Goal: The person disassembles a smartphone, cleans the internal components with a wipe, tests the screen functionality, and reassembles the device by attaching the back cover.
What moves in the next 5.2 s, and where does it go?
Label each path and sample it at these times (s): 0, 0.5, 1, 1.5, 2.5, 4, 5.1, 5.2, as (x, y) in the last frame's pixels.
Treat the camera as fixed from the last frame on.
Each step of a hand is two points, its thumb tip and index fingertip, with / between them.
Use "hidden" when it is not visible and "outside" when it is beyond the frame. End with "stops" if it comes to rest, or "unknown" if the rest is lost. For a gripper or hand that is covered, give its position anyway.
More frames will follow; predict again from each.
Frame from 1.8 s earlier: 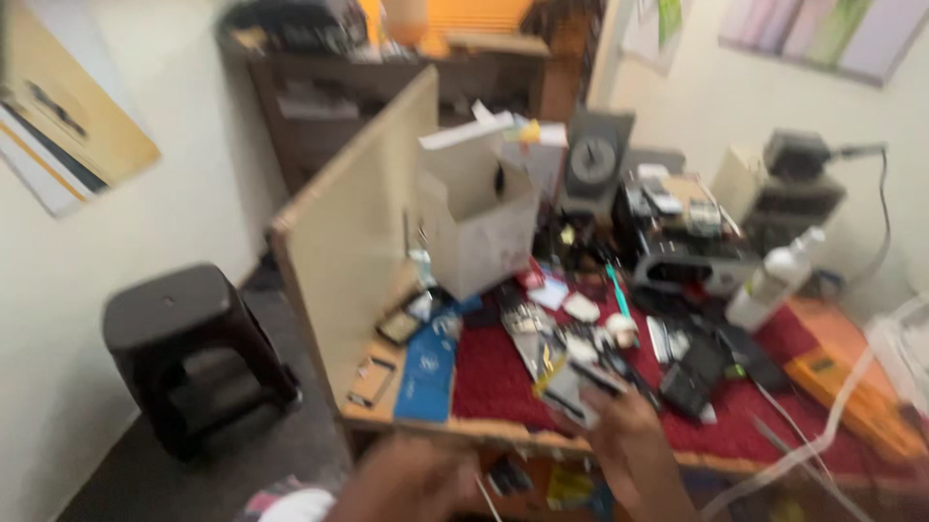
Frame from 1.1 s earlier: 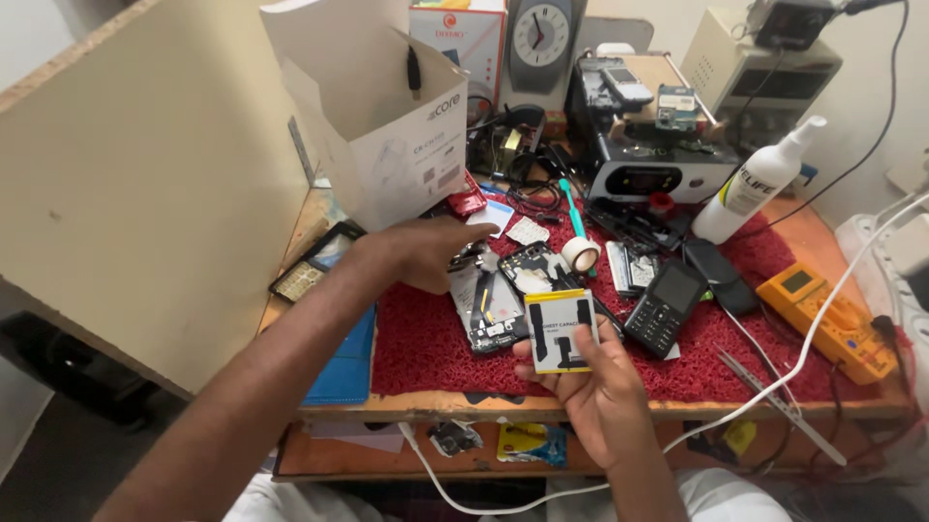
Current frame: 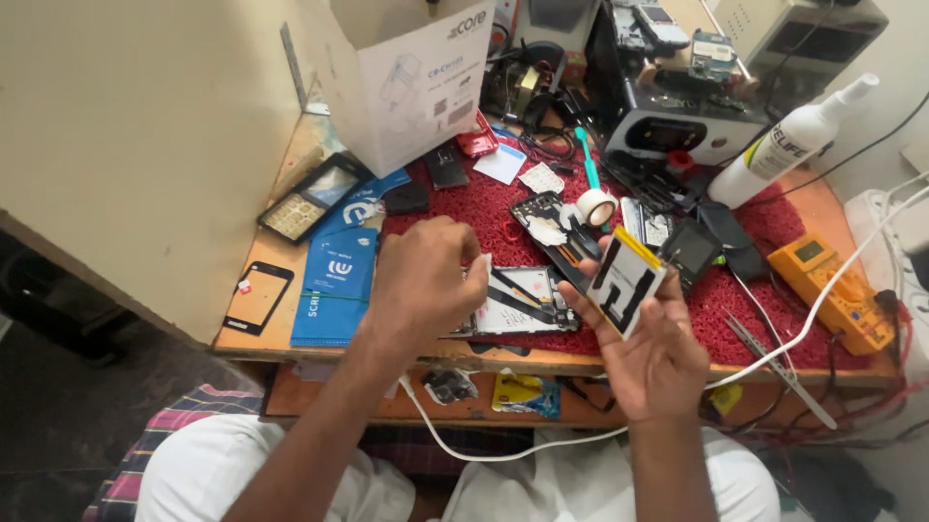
silver phone battery with yellow edges: (624, 281) (517, 236) (518, 295) (516, 297) (508, 285) (511, 284) (511, 267) (510, 264)
left hand: (487, 259)/(472, 258) (600, 341)/(583, 317) (589, 406)/(578, 395) (471, 346)/(456, 250) (472, 349)/(456, 271) (484, 365)/(474, 316) (499, 332)/(472, 291) (499, 332)/(474, 287)
right hand: (648, 302)/(642, 252) (519, 255)/(495, 186) (529, 339)/(497, 287) (525, 343)/(495, 293) (490, 343)/(485, 318) (513, 344)/(495, 310) (500, 322)/(496, 282) (501, 321)/(498, 280)

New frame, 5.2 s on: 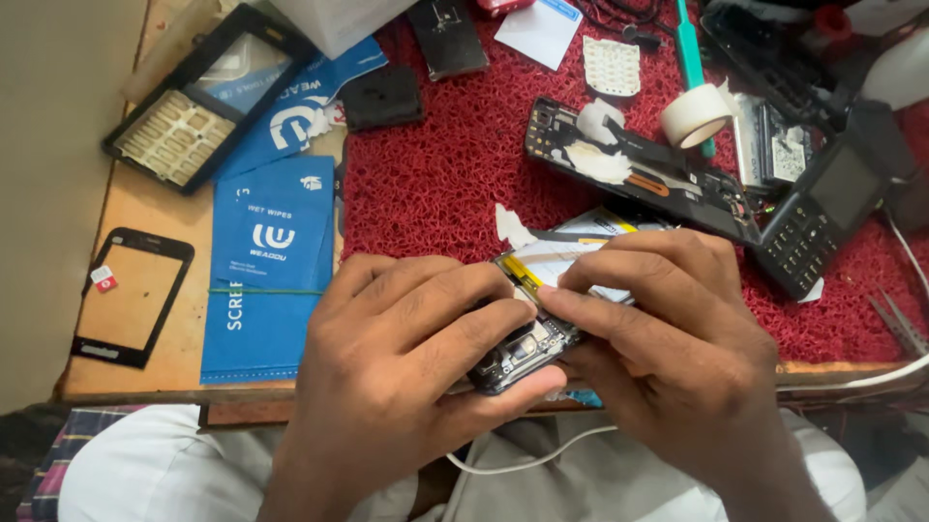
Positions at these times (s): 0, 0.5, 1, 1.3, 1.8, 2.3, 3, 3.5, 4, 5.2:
silver phone battery with yellow edges: (578, 261) (571, 253) (571, 243) (566, 242) (569, 253) (576, 260) (570, 285) (508, 447) hidden hidden
opened black smartphone with exposed circuit board: (557, 290) (552, 284) (548, 274) (545, 274) (543, 279) (544, 284) (542, 309) (458, 449) (460, 457) (450, 467)
left hand: (560, 383)/(518, 307) (553, 368)/(518, 293) (550, 356)/(516, 273) (551, 362)/(513, 274) (547, 370)/(503, 278) (547, 376)/(500, 289) (493, 372)/(513, 321) (378, 474)/(400, 333) (391, 443)/(418, 341) (432, 485)/(427, 373)
right hand: (556, 348)/(558, 291) (545, 344)/(548, 282) (541, 329)/(547, 277) (543, 335)/(551, 280) (533, 345)/(534, 289) (583, 319)/(601, 258) (588, 331)/(590, 310) (500, 499)/(530, 480) (531, 518)/(509, 486) outside/(543, 518)

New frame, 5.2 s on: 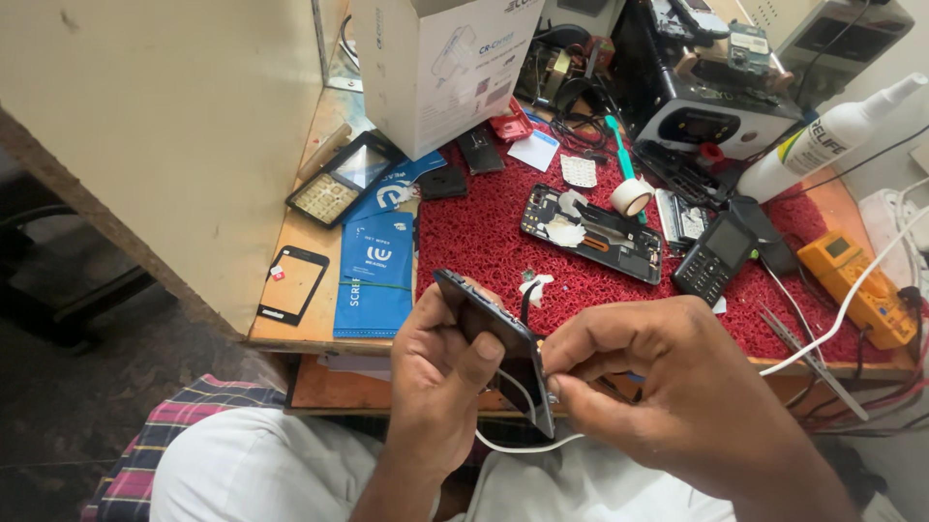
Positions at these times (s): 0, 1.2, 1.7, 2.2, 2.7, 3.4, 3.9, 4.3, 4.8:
opened black smartphone with exposed circuit board: (498, 348) (504, 306) (527, 377) (522, 373) stops
left hand: (494, 339)/(485, 302) (507, 298)/(508, 272) (512, 323)/(520, 308) (513, 331)/(514, 307) (515, 332)/(514, 308) stops

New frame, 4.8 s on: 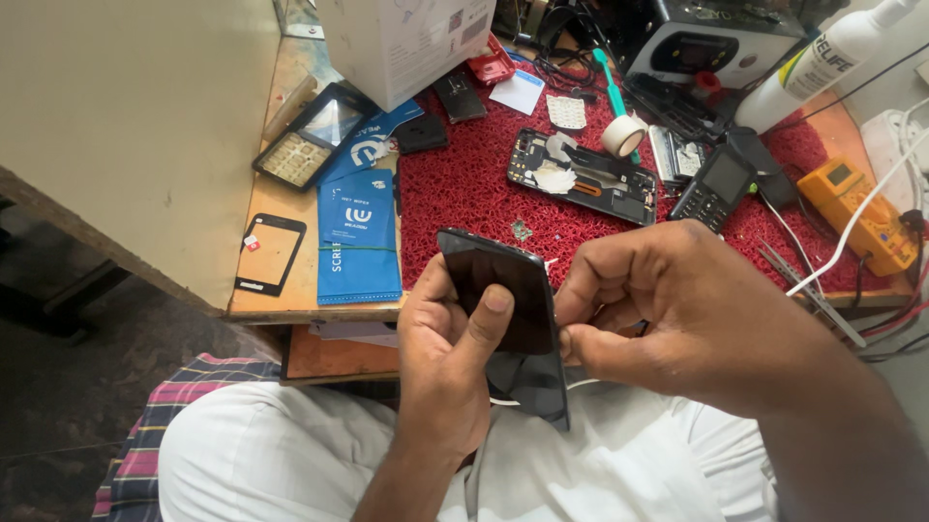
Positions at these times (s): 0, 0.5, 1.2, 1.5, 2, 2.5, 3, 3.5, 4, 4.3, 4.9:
silver phone battery with yellow edges: hidden hidden hidden hidden hidden hidden hidden (507, 384) (493, 411) (487, 416) (497, 413)
opened black smartphone with exposed circuit board: (509, 326) (510, 327) (511, 329) (510, 328) (511, 328) (511, 324) (512, 321) (457, 374) (451, 400) (445, 404) (456, 410)
left hand: (503, 289)/(498, 266) (504, 293)/(499, 269) (502, 293)/(497, 271) (503, 291)/(499, 268) (502, 292)/(497, 269) (503, 286)/(499, 262) (502, 283)/(498, 261) (393, 341)/(421, 327) (375, 382)/(414, 362) (381, 381)/(419, 351) (376, 406)/(412, 369)
right hand: (569, 356)/(572, 344) (568, 357)/(572, 344) (570, 358)/(571, 349) (567, 356)/(571, 347) (567, 354)/(571, 344) (569, 351)/(573, 341) (564, 347)/(569, 335) (527, 426)/(544, 393) (502, 473)/(514, 450) (497, 474)/(489, 425) (502, 476)/(462, 422)

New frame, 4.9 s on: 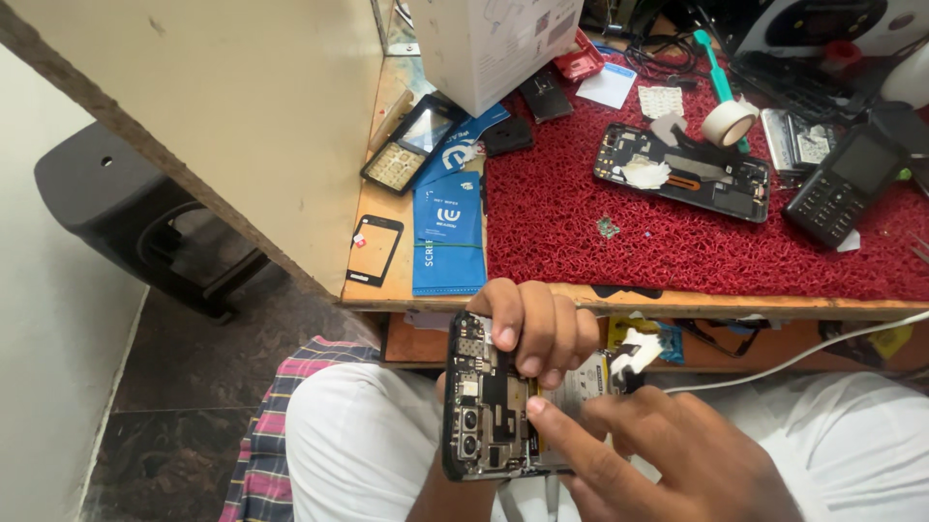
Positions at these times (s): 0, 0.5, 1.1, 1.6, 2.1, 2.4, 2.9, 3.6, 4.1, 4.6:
silver phone battery with yellow edges: (575, 406) (579, 415) (569, 415) (611, 381) (781, 436) (792, 434) (808, 439) (808, 439) (792, 437) (780, 428)
opened black smartphone with exposed circuit board: (534, 399) (535, 405) (529, 388) (578, 361) (717, 426) (725, 426) (735, 430) (738, 433) (727, 435) (722, 426)
left hand: (460, 384)/(493, 355) (447, 412)/(491, 377) (480, 326)/(511, 316) (495, 346)/(560, 251) (620, 399)/(612, 289) (628, 403)/(620, 282) (596, 391)/(624, 271) (580, 391)/(625, 278) (581, 391)/(625, 297) (602, 381)/(624, 294)
right hand: (581, 472)/(541, 412) (582, 490)/(546, 421) (577, 483)/(590, 397) (619, 470)/(687, 323) (893, 439)/(837, 385) (877, 419)/(826, 385) (881, 419)/(830, 393) (894, 419)/(850, 395) (890, 417)/(847, 403) (865, 422)/(825, 388)

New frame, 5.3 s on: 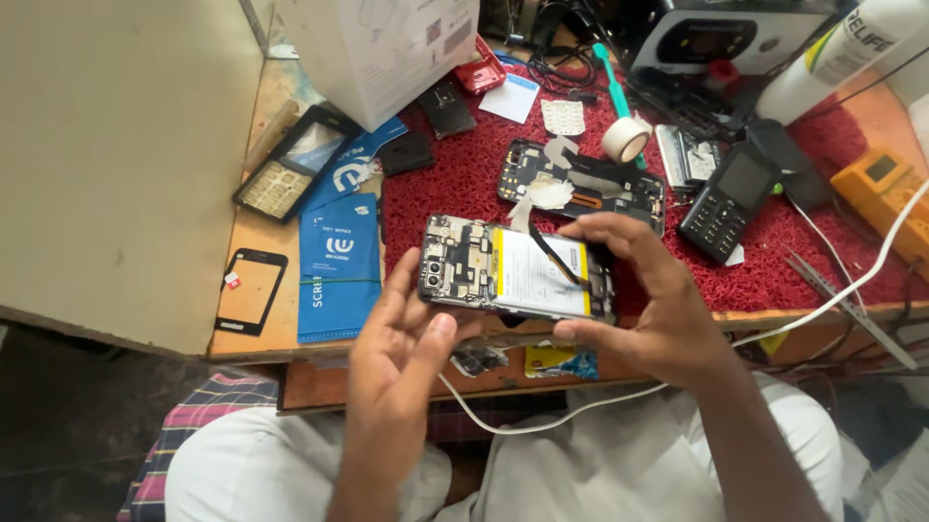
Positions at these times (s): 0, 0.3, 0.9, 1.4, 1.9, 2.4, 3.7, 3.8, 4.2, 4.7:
silver phone battery with yellow edges: (541, 273) (530, 266) (521, 268) (518, 267) (519, 268) (532, 267) (504, 262) stops
opened black smartphone with exposed circuit board: (515, 268) (510, 267) (498, 266) (496, 265) (497, 267) (515, 268) (483, 264) stops
left hand: (451, 318)/(424, 247) (455, 330)/(420, 280) (474, 309)/(450, 306) (488, 280)/(456, 228) (505, 288)/(479, 230) (504, 296)/(483, 227) (484, 291)/(467, 227) (481, 287)/(466, 228) (469, 276)/(461, 229) (457, 274)/(461, 231)
right hand: (569, 337)/(594, 233) (550, 325)/(561, 225) (495, 272)/(494, 237) (504, 260)/(495, 231) (514, 267)/(503, 236) (601, 306)/(589, 282) (491, 264)/(497, 235) (487, 262)/(490, 234) (489, 270)/(484, 240) (475, 287)/(474, 239)

